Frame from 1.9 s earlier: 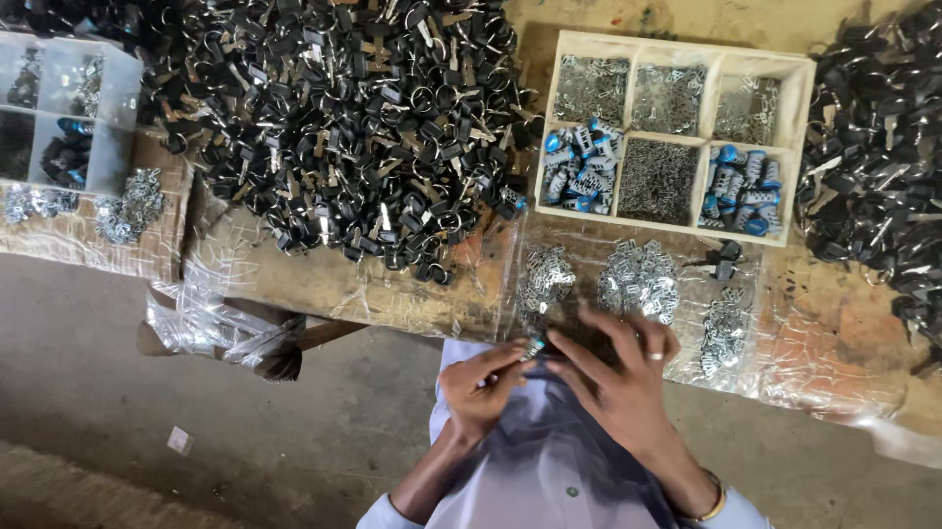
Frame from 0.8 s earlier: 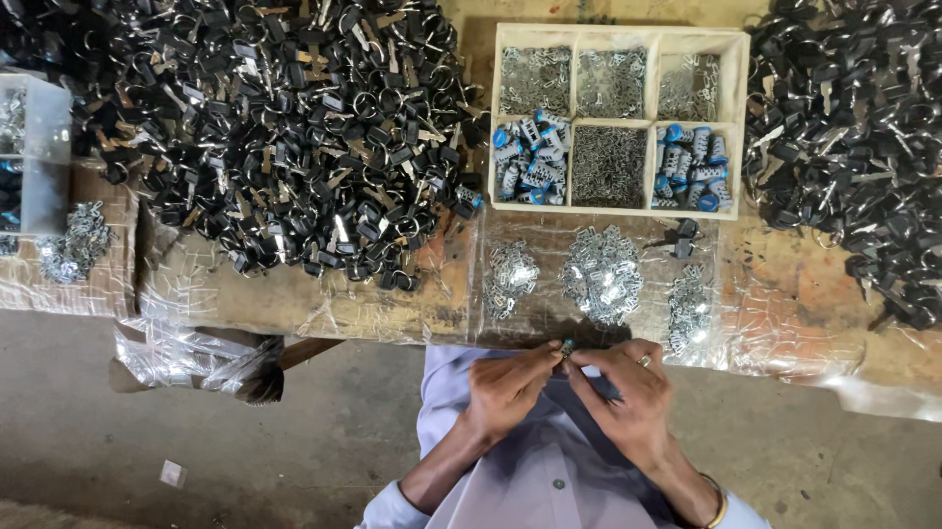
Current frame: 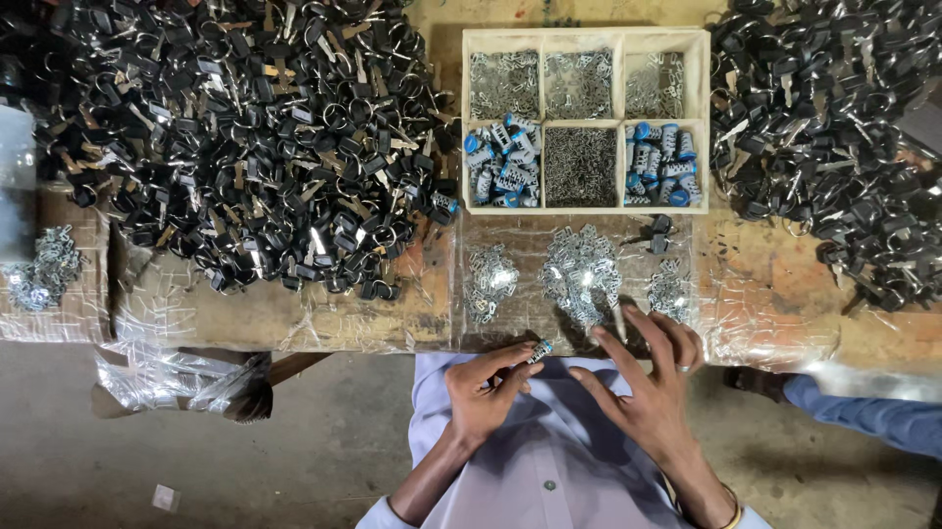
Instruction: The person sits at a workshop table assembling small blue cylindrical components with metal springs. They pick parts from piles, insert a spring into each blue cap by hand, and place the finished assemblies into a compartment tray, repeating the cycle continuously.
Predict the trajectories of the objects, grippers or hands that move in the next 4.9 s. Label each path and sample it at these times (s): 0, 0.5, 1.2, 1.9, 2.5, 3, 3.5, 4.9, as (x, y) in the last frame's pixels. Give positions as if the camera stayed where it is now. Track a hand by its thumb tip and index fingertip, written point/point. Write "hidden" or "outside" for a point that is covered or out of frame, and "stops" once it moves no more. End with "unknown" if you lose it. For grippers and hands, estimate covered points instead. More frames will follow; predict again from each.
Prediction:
blue-capped lock cylinder: (540, 351) (540, 350) (541, 343) hidden hidden hidden (531, 314) hidden
black-headed keys on a ring: (655, 234) (655, 234) (655, 234) (655, 234) (655, 234) (655, 234) (686, 248) hidden
left hand: (529, 367)/(527, 351) (528, 365)/(527, 348) (534, 359)/(528, 342) (547, 346)/(538, 336) (541, 295)/(526, 296) (541, 315)/(513, 313) (522, 314)/(484, 319) (556, 366)/(545, 353)
right hand: (573, 375)/(592, 333) (584, 366)/(592, 342) (555, 359)/(558, 350) (552, 359)/(549, 338) (545, 290)/(548, 278) (544, 307)/(543, 290) (655, 249)/(666, 227) (745, 208)/(740, 167)

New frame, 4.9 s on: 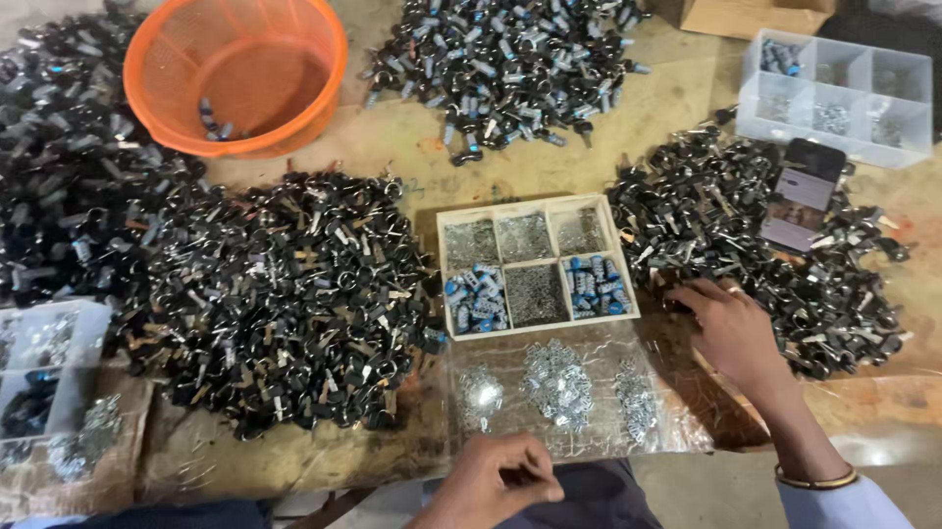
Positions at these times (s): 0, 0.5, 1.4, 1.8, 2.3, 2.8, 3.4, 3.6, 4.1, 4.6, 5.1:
blue-capped lock cylinder: hidden hidden hidden (519, 303) (526, 311) (525, 316) (527, 326) stops
black-headed keys on a ring: hidden hidden (657, 354) (614, 339) hidden hidden hidden hidden hidden hidden hidden
left hand: (557, 491)/(544, 479) (575, 298)/(577, 286) (585, 312)/(584, 288) (534, 316)/(531, 297) (527, 323)/(528, 303) (524, 328)/(518, 309) (529, 338)/(520, 318) stops
right hand: (688, 320)/(672, 288) (632, 277)/(638, 264) (651, 357)/(669, 361) (619, 354)/(624, 336) (558, 316)/(560, 298) (550, 309)/(551, 298) (544, 319)/(536, 315) (546, 319)/(537, 317) (548, 322)/(535, 318) (554, 308)/(549, 297) (558, 308)/(563, 296)

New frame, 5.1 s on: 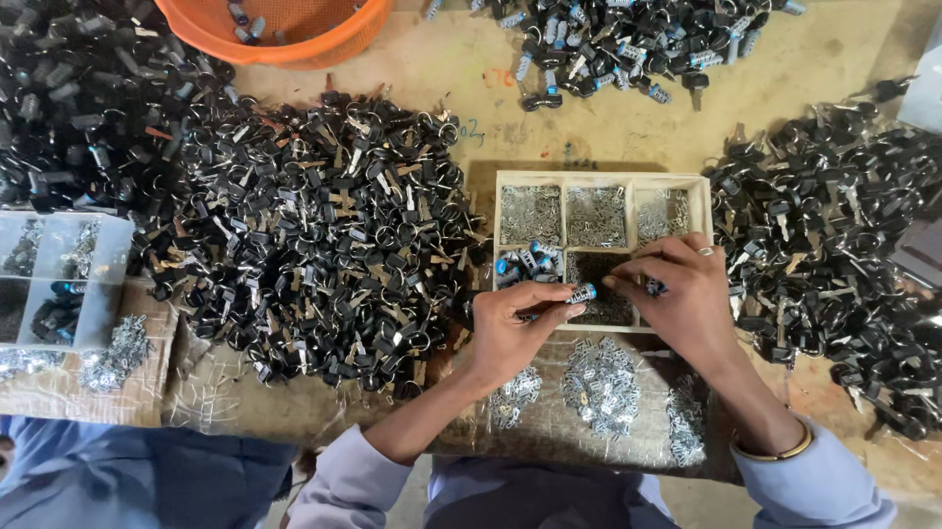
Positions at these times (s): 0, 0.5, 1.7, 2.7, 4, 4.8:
blue-capped lock cylinder: (581, 295) (578, 304) (582, 303) (587, 299) (584, 296) (493, 370)
left hand: (573, 308)/(571, 292) (580, 311)/(572, 293) (573, 312)/(574, 295) (573, 310)/(575, 296) (572, 310)/(570, 297) (487, 384)/(473, 366)
right hand: (614, 283)/(623, 270) (594, 305)/(583, 294) (601, 303)/(593, 289) (618, 279)/(606, 263) (665, 296)/(655, 268) (528, 445)/(535, 398)

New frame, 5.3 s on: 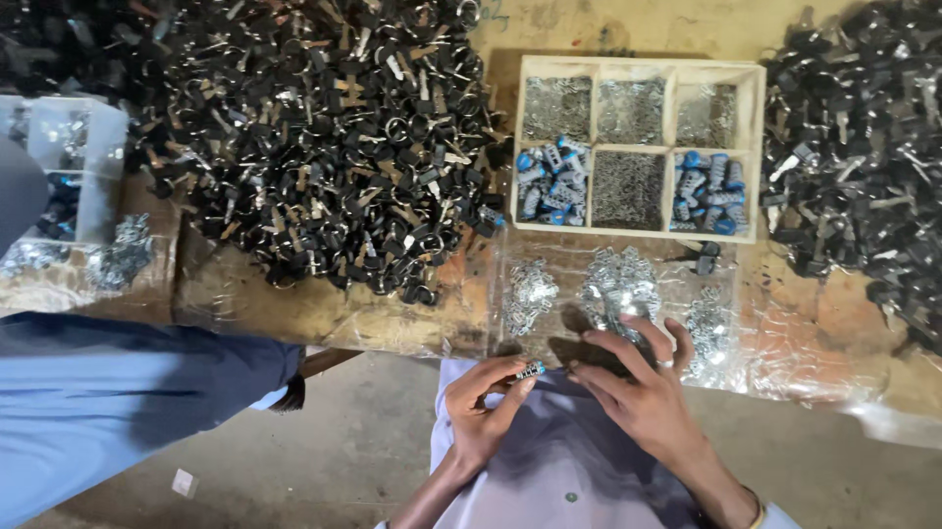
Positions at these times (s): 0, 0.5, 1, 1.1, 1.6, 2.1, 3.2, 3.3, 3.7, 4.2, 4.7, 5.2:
blue-capped lock cylinder: (528, 372) (548, 369) (571, 369) (574, 367) (578, 369) (575, 374) (554, 370) (555, 371) (560, 366) (573, 362) (522, 362) (527, 363)
left hand: (526, 382)/(520, 363) (544, 382)/(536, 364) (565, 382)/(561, 364) (569, 381)/(566, 362) (561, 383)/(564, 365) (564, 386)/(563, 374) (550, 386)/(544, 366) (551, 385)/(544, 365) (554, 381)/(549, 362) (567, 378)/(561, 361) (516, 376)/(511, 364) (525, 379)/(518, 364)
right hand: (577, 381)/(578, 370) (578, 387)/(597, 347) (607, 385)/(607, 371) (607, 382)/(600, 365) (592, 383)/(606, 365) (674, 360)/(685, 341) (640, 393)/(683, 353) (634, 398)/(671, 358) (620, 398)/(625, 391) (593, 376)/(608, 358) (550, 378)/(546, 339) (576, 382)/(575, 368)

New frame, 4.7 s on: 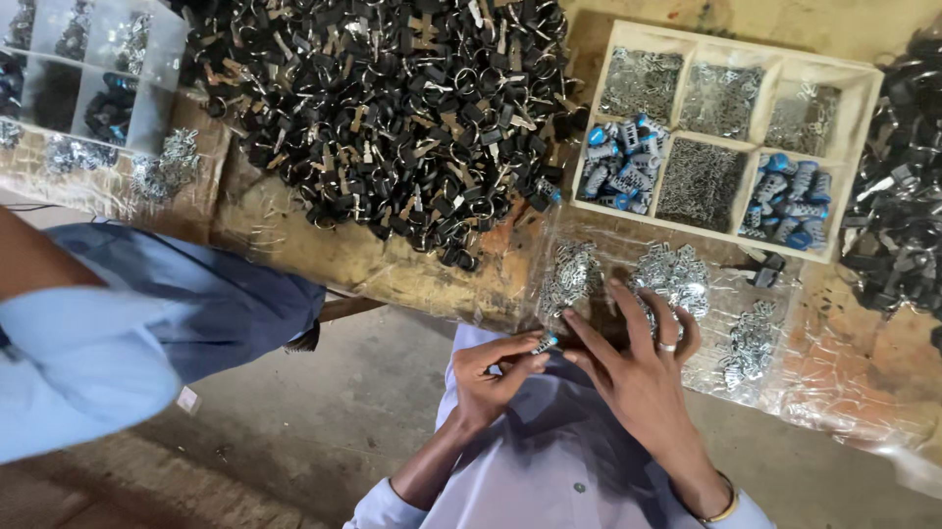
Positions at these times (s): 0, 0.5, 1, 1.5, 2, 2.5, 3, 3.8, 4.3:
blue-capped lock cylinder: (545, 344) (550, 346) (569, 345) (563, 341) (584, 349) (601, 353) (597, 357) (598, 355) (609, 367)
left hand: (537, 357)/(534, 344) (545, 361)/(540, 345) (565, 359)/(561, 340) (551, 359)/(549, 342) (572, 362)/(571, 345) (586, 369)/(589, 346) (585, 373)/(586, 354) (585, 368)/(586, 351) (589, 377)/(597, 369)
right hand: (573, 364)/(577, 325) (598, 373)/(601, 359) (598, 363)/(590, 342) (587, 351)/(580, 330) (641, 359)/(644, 349) (612, 375)/(647, 351) (628, 387)/(643, 363) (610, 382)/(619, 373) (612, 391)/(623, 382)

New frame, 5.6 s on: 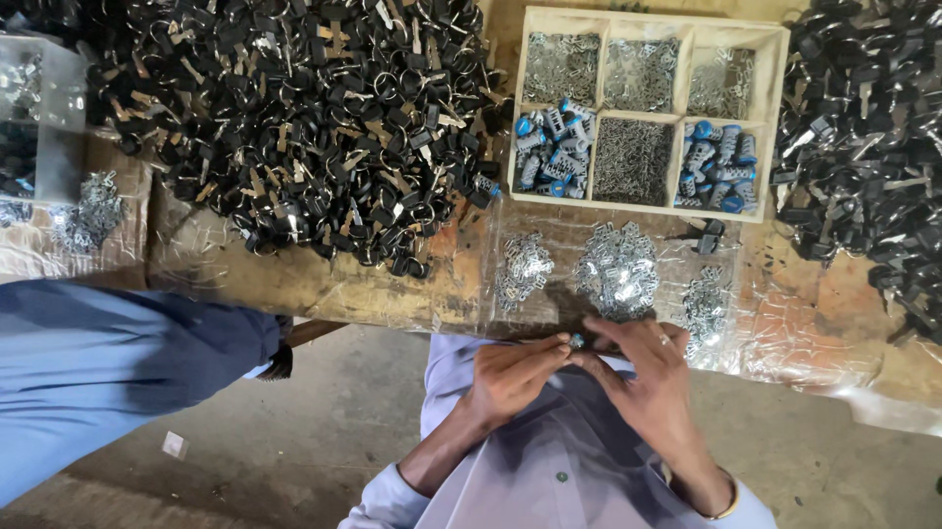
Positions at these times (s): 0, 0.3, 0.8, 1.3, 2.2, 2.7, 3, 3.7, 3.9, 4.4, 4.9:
blue-capped lock cylinder: (575, 342) (575, 367) (577, 344) (565, 345) (568, 350) hidden hidden hidden hidden hidden hidden
black-headed keys on a ring: (706, 235) (706, 235) (689, 348) (618, 351) (619, 356) (634, 228) (645, 140) outside stops
black-headed keys on a ring: hidden hidden hidden hidden hidden hidden (797, 230) (730, 263) (687, 237) hidden hidden
left hand: (561, 358)/(563, 347) (572, 367)/(580, 355) (568, 347)/(574, 333) (562, 351)/(562, 335) (561, 356)/(563, 341) (561, 395)/(556, 372) (579, 373)/(576, 354) (662, 153)/(658, 143) (666, 160)/(650, 159) (608, 178)/(615, 149) (605, 186)/(611, 160)
right hand: (579, 365)/(594, 331) (628, 312)/(623, 303) (691, 356)/(697, 334) (613, 360)/(615, 339) (583, 359)/(583, 340) (876, 272)/(872, 277) (785, 237)/(807, 226) (722, 283)/(750, 261) (685, 256)/(704, 230) (662, 200)/(664, 185) (647, 164)/(652, 149)

